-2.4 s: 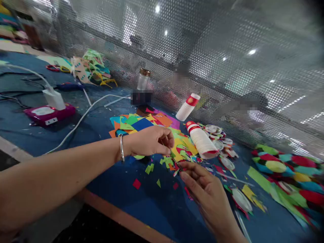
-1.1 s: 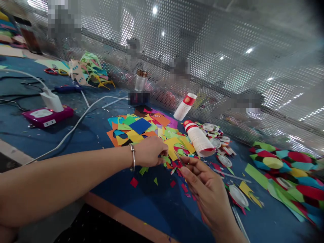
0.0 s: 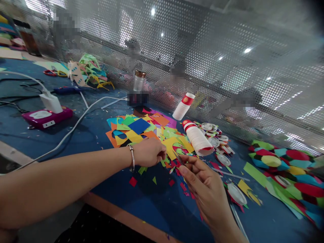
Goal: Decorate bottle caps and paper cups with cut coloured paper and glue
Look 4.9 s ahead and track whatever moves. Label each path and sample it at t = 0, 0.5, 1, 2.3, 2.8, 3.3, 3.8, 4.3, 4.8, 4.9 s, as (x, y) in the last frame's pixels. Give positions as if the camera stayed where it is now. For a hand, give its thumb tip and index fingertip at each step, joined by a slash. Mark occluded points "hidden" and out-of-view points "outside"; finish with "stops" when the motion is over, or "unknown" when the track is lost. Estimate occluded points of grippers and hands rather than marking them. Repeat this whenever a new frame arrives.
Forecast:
small metal snips: (179, 159) (179, 158) (180, 159) (174, 162) stops
left hand: (158, 159)/(162, 160) (161, 164)/(164, 161) (162, 160)/(164, 160) (163, 152)/(170, 146) (162, 153)/(171, 148) (163, 153)/(171, 143) stops
right hand: (181, 165)/(179, 157) (181, 166)/(178, 157) (181, 165)/(179, 157) (175, 167)/(174, 161) stops

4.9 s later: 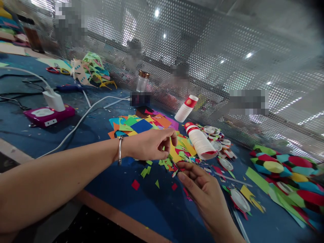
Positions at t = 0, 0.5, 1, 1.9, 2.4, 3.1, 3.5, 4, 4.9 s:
left hand: (166, 157)/(175, 146) (166, 156)/(174, 146) (165, 156)/(174, 147) (167, 154)/(174, 147) (157, 165)/(158, 169) (161, 165)/(166, 167) (171, 152)/(173, 148) (175, 147)/(173, 145) (176, 152)/(176, 149)
right hand: (179, 171)/(175, 165) (179, 172)/(175, 166) (178, 172)/(175, 166) (178, 172)/(176, 166) (182, 168)/(180, 161) stops

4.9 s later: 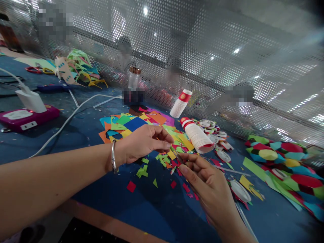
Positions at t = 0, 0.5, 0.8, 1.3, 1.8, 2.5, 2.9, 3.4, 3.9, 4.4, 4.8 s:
left hand: (173, 147)/(172, 144) (173, 150)/(172, 146) (172, 149)/(172, 145) (170, 150)/(170, 147) (170, 148)/(170, 144) (171, 150)/(171, 146) (172, 150)/(171, 145) (171, 149)/(170, 143) (172, 149)/(170, 144) (171, 149)/(170, 144) (166, 143)/(167, 141)

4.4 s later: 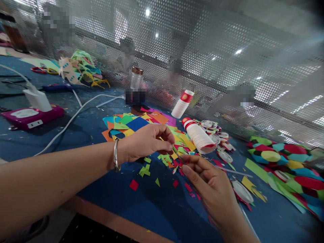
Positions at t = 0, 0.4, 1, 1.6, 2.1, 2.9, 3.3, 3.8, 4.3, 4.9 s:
small green paper piece: (174, 148) (169, 144) hidden hidden hidden hidden hidden hidden hidden hidden
small green paper piece: hidden hidden hidden (169, 148) (175, 149) stops
left hand: (174, 148)/(173, 143) (169, 143)/(170, 140) (162, 157)/(162, 155) (169, 148)/(167, 146) (177, 149)/(173, 146) (176, 150)/(172, 146) stops

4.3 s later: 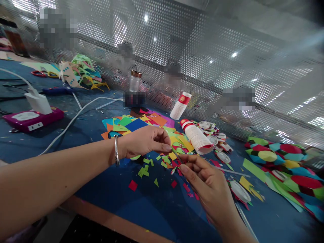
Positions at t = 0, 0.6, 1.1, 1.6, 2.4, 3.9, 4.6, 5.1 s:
left hand: (174, 149)/(170, 147) (172, 150)/(169, 147) (156, 158)/(157, 160) (157, 158)/(160, 157) (171, 149)/(168, 145) (172, 152)/(169, 148) stops

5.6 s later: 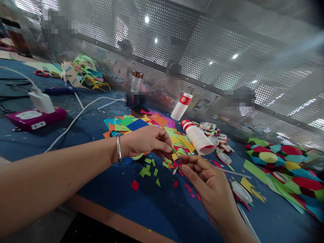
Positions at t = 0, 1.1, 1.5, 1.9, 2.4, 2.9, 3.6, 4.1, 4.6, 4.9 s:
small metal snips: (180, 159) (180, 159) (180, 160) (184, 158) (184, 157) (184, 157) (186, 153) (186, 153) (184, 154) (187, 152)
small green paper piece: (173, 151) (173, 150) (173, 150) (165, 148) hidden hidden hidden hidden hidden hidden
left hand: (174, 151)/(172, 148) (174, 150)/(172, 147) (175, 151)/(171, 148) (164, 149)/(165, 148) (163, 164)/(165, 162) (163, 162)/(166, 161) (179, 157)/(180, 156) (178, 157)/(179, 156) (179, 163)/(182, 162) (179, 156)/(180, 153)
right hand: (182, 164)/(179, 159) (182, 164)/(178, 158) (182, 164)/(178, 159) (184, 163)/(181, 156) (185, 162)/(182, 154) (184, 162)/(182, 154) (187, 157)/(187, 150) (186, 157)/(185, 151) (184, 158)/(182, 151) (189, 156)/(187, 149)

